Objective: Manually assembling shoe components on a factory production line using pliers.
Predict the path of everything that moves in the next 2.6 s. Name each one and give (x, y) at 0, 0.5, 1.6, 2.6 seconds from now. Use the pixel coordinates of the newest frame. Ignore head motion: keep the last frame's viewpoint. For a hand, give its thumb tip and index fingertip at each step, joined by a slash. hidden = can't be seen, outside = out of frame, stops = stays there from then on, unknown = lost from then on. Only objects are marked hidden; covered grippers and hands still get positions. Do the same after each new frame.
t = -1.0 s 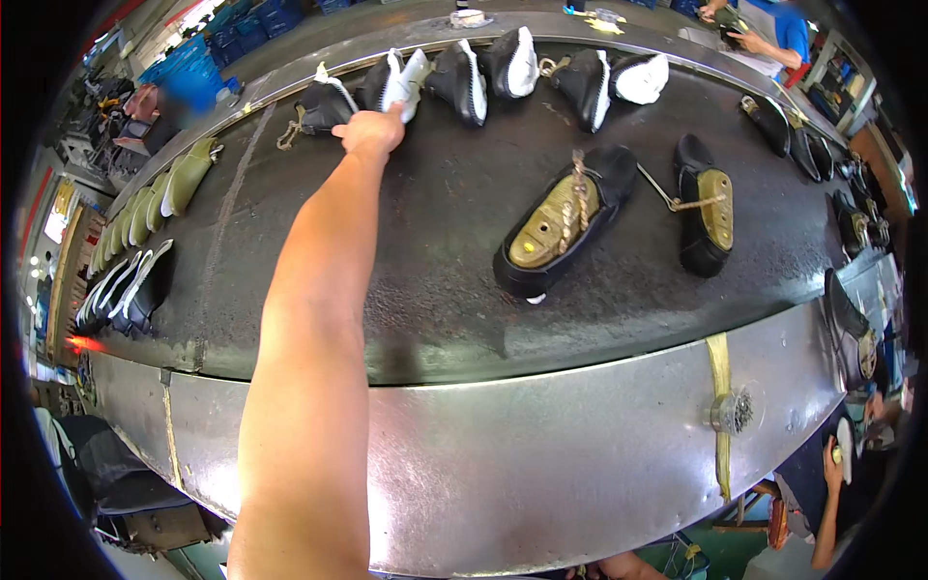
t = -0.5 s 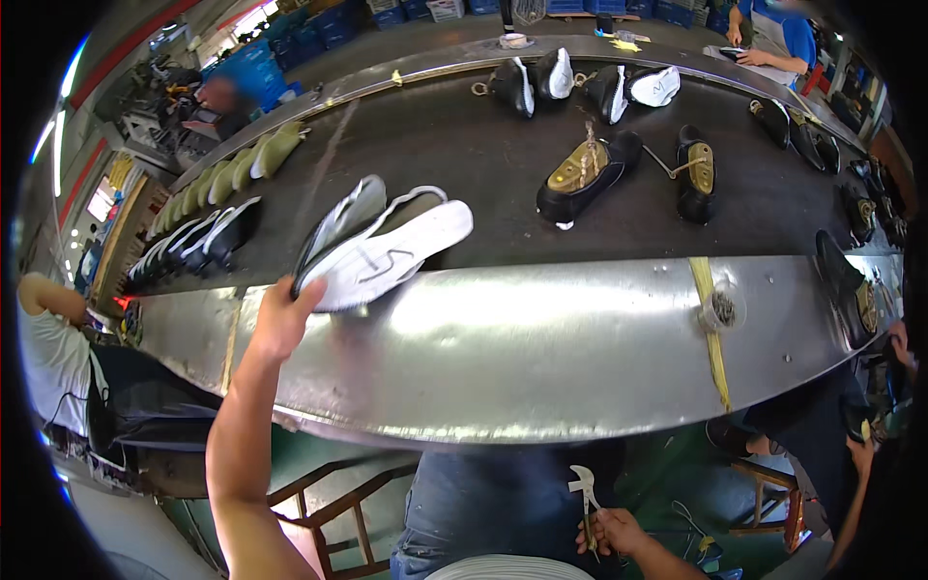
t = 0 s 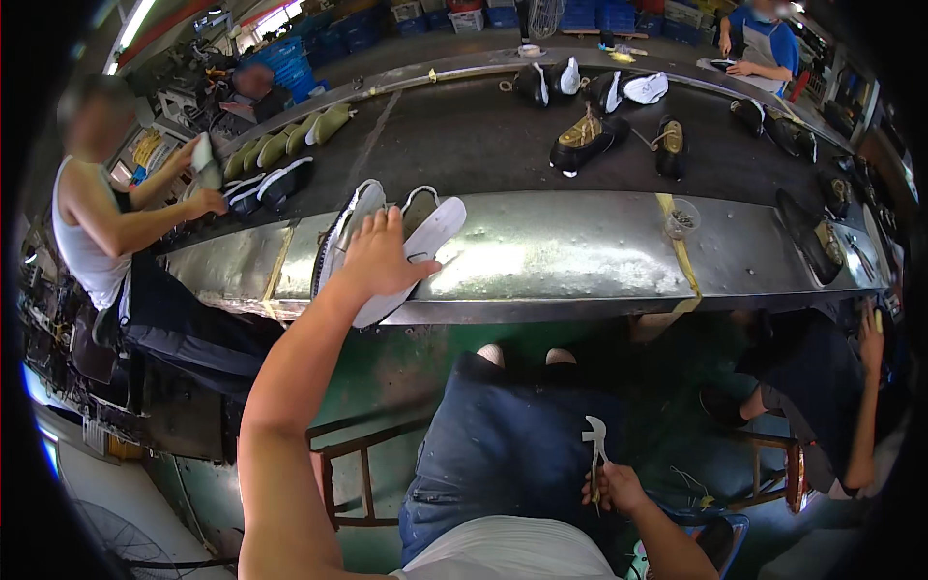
black shoe with white insole marked S: (412, 258) (394, 258) (514, 464) (515, 457)
metal lasting pliers: (596, 454) (593, 452) (544, 397) (552, 438)
left hand: (430, 269)/(389, 204) (423, 218)/(402, 189) (513, 436)/(519, 395) (515, 413)/(516, 383)
right hand: (608, 460)/(588, 479) (606, 457)/(585, 477) (534, 433)/(549, 404) (552, 467)/(549, 464)

